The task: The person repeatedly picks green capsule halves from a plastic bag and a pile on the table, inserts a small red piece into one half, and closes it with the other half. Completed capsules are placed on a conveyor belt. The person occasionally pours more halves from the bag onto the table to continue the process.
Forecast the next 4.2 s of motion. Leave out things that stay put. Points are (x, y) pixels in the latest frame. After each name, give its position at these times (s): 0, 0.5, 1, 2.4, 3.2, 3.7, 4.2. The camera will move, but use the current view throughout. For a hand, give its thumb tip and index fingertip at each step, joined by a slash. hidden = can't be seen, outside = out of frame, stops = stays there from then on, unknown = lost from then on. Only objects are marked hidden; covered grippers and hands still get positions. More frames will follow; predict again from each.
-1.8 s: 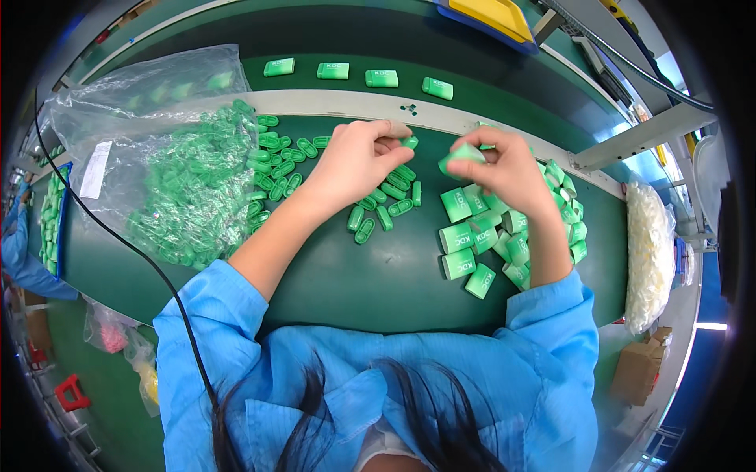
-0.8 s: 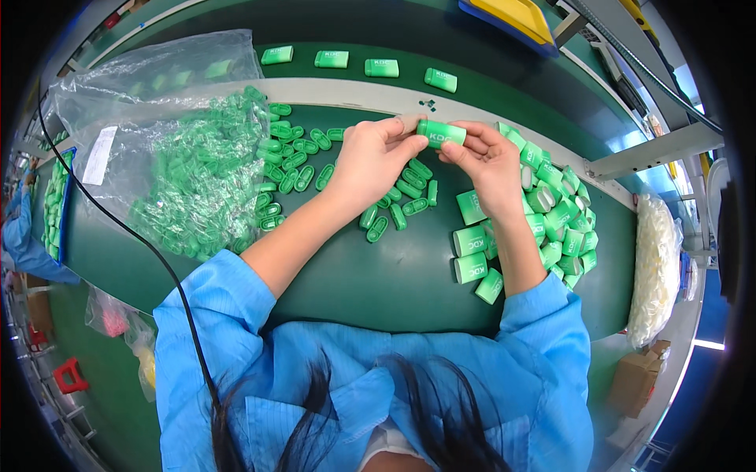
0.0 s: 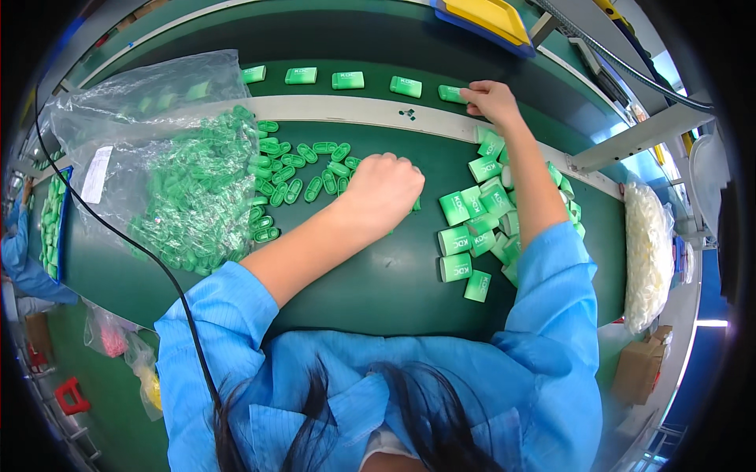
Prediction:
green KDC shell: (452, 93) (338, 76) stops
green KDC shell: (490, 142) (482, 146) (421, 144) (450, 92) (380, 82) stops
green KDC shell: (484, 169) (484, 169) (484, 169) (484, 169) (420, 156) (423, 151) (424, 148)
green oval cap: hidden (417, 155) (400, 140) hidden hidden hidden hidden
green oval cap: hidden hidden hidden hidden (392, 159) (399, 141) (405, 144)
left hand: (392, 188)/(402, 176) (415, 165)/(419, 153) (399, 144)/(400, 131) (397, 186)/(400, 164) (401, 173)/(405, 141) (398, 151)/(397, 132) (404, 156)/(402, 134)
right hand: (460, 93)/(468, 91) (486, 156)/(492, 141) (427, 151)/(427, 134) (454, 93)/(460, 84) (422, 165)/(421, 147) (425, 154)/(424, 141) (425, 157)/(427, 141)

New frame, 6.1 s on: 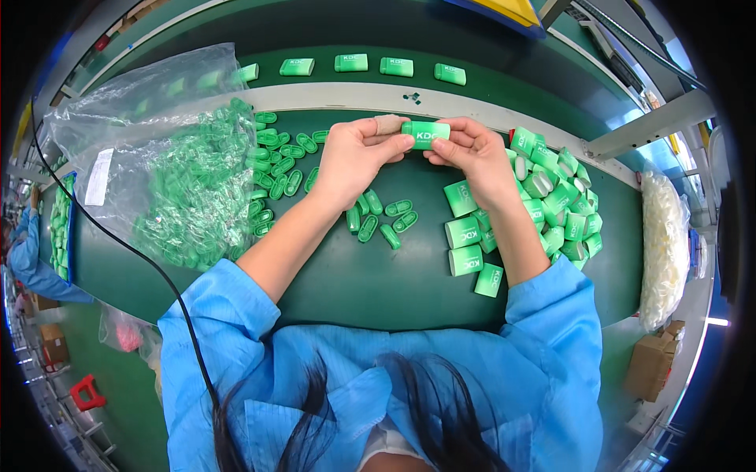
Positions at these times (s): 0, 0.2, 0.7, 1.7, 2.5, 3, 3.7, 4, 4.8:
green KDC shell: (430, 135) (430, 132) (410, 139) (474, 81) (431, 59) stops
green KDC shell: hidden hidden hidden hidden (446, 143) (434, 124) (426, 118) (425, 116) (464, 68)
left hand: (409, 139)/(405, 124) (411, 141)/(408, 121) (419, 146)/(415, 119) (360, 147)/(360, 121) (405, 140)/(411, 124) (411, 131)/(419, 109) (407, 127)/(409, 116) (404, 130)/(402, 114) (403, 146)/(394, 135)
right hand: (435, 140)/(432, 127) (436, 142)/(436, 126) (450, 145)/(452, 123) (491, 78)/(495, 76) (470, 135)/(472, 122) (441, 136)/(437, 116) (433, 129)/(429, 113) (431, 132)/(429, 111) (467, 76)/(471, 70)

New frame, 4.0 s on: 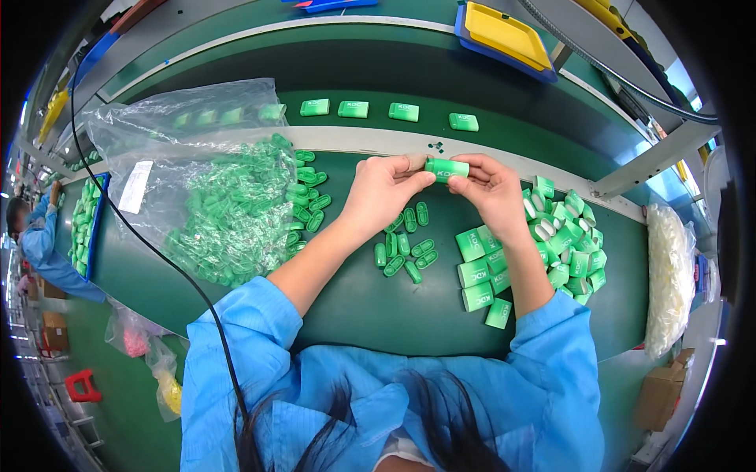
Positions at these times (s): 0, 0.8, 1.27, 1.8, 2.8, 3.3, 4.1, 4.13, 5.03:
green KDC shell: (450, 171) (483, 125) (426, 126) stops
green KDC shell: hidden hidden hidden (459, 179) (447, 180) (439, 181) (472, 125) (480, 123) (428, 127)
green KDC shell: hidden (500, 205) (500, 205) (500, 205) (500, 205) (500, 205) (500, 205) (500, 205) (472, 187)
left hand: (430, 177)/(427, 163) (427, 192)/(419, 181) (435, 213)/(442, 194) (433, 183)/(434, 162) (440, 190)/(438, 167) (440, 197)/(438, 170) (393, 160)/(390, 137) (378, 157)/(376, 139) (412, 174)/(408, 159)
right hand: (453, 180)/(451, 161) (485, 126)/(489, 119) (503, 178)/(513, 166) (463, 177)/(463, 164) (456, 190)/(459, 170) (457, 192)/(461, 172) (478, 133)/(483, 124) (486, 124)/(491, 117) (476, 184)/(475, 158)

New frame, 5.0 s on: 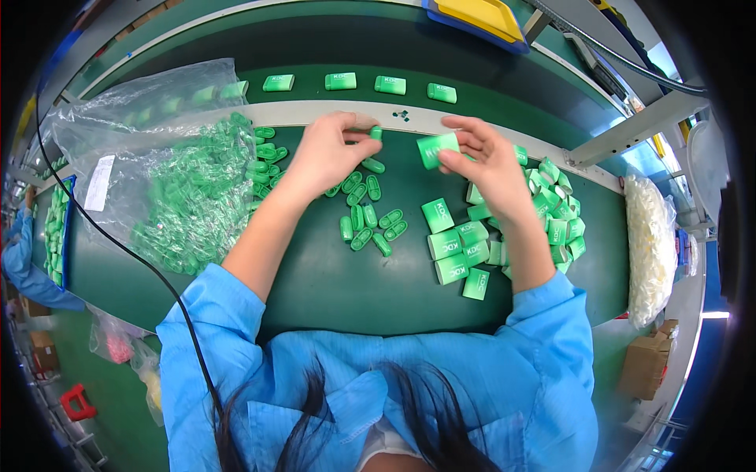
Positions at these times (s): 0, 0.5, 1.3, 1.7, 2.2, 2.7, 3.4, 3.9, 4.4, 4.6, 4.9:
green KDC shell: (438, 150) (419, 146) (409, 137) (453, 98) (398, 91) stops
green KDC shell: (437, 215) (437, 215) (437, 215) (437, 215) (433, 218) (418, 145) (416, 151) (421, 145) (418, 151) (411, 150) (407, 153)
green oval cap: (376, 135) (399, 142) (398, 137) hidden hidden hidden hidden hidden hidden hidden hidden
left hand: (376, 144)/(372, 130) (398, 152)/(400, 133) (392, 154)/(390, 124) (373, 166)/(382, 157) (394, 156)/(392, 139) (394, 150)/(399, 143) (392, 147)/(395, 138) (400, 149)/(401, 139) (403, 159)/(402, 141) (394, 163)/(390, 135) (400, 175)/(390, 128)
right hand: (444, 150)/(442, 125) (423, 151)/(422, 137) (420, 145)/(424, 129) (466, 94)/(474, 88) (433, 221)/(435, 198) (423, 149)/(421, 138) (420, 164)/(421, 158) (423, 157)/(417, 150) (421, 164)/(418, 155) (413, 162)/(415, 152) (415, 163)/(417, 150)

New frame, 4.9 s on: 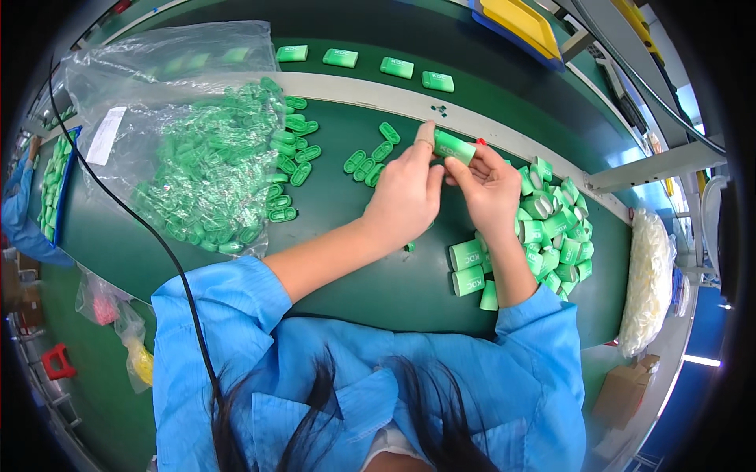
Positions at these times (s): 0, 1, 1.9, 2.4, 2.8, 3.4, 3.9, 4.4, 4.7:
green KDC shell: (455, 147) (477, 93) stops
green KDC shell: hidden (503, 170) (461, 150) (459, 151) (459, 149) (487, 100) stops
green KDC shell: (465, 255) (465, 255) (465, 255) (465, 255) (465, 255) (465, 255) (463, 255) (450, 155) (457, 153)
green oval cap: (389, 132) (414, 130) (435, 140) (437, 143) (439, 142) hidden hidden hidden hidden
green oval cap: hidden hidden hidden hidden hidden hidden (439, 162) (429, 146) (429, 142)
left hand: (435, 169)/(431, 119) (413, 142)/(417, 123) (427, 149)/(430, 134) (431, 152)/(433, 134) (431, 157)/(439, 129) (397, 190)/(417, 186) (439, 173)/(445, 164) (432, 159)/(434, 143) (430, 153)/(427, 138)
right hand: (450, 159)/(453, 146) (501, 175)/(517, 170) (451, 154)/(445, 144) (453, 155)/(448, 140) (450, 158)/(456, 140) (489, 98)/(500, 88) (472, 260)/(459, 243) (450, 164)/(452, 142) (448, 164)/(452, 145)

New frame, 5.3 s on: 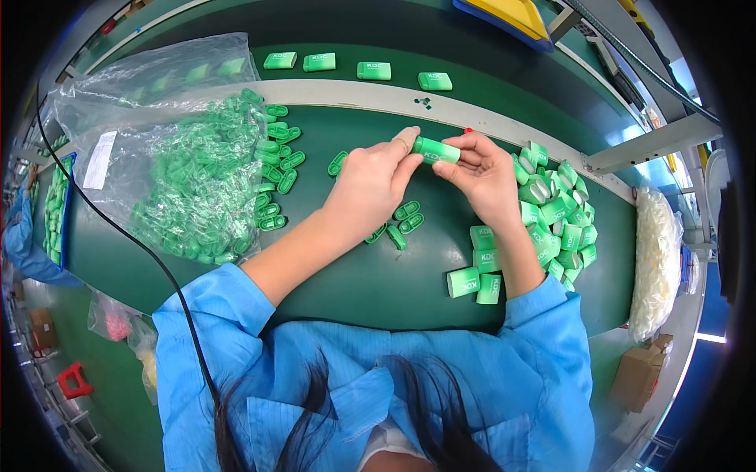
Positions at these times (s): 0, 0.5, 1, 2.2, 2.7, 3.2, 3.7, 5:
green KDC shell: (439, 151) (434, 148) (435, 110) (461, 81) stops
green KDC shell: (499, 196) (499, 196) (499, 196) (440, 127) (437, 132) (437, 138) (435, 140) (459, 84)
left hand: (417, 159)/(417, 132) (408, 148)/(413, 115) (385, 129)/(396, 90) (413, 133)/(418, 125) (409, 136)/(409, 124) (413, 141)/(411, 129) (414, 150)/(415, 122) (419, 145)/(424, 129)
right hand: (437, 166)/(443, 146) (436, 160)/(440, 143) (441, 118)/(447, 105) (439, 127)/(435, 117) (435, 139)/(435, 122) (435, 147)/(433, 130) (434, 152)/(437, 131) (446, 157)/(453, 146)

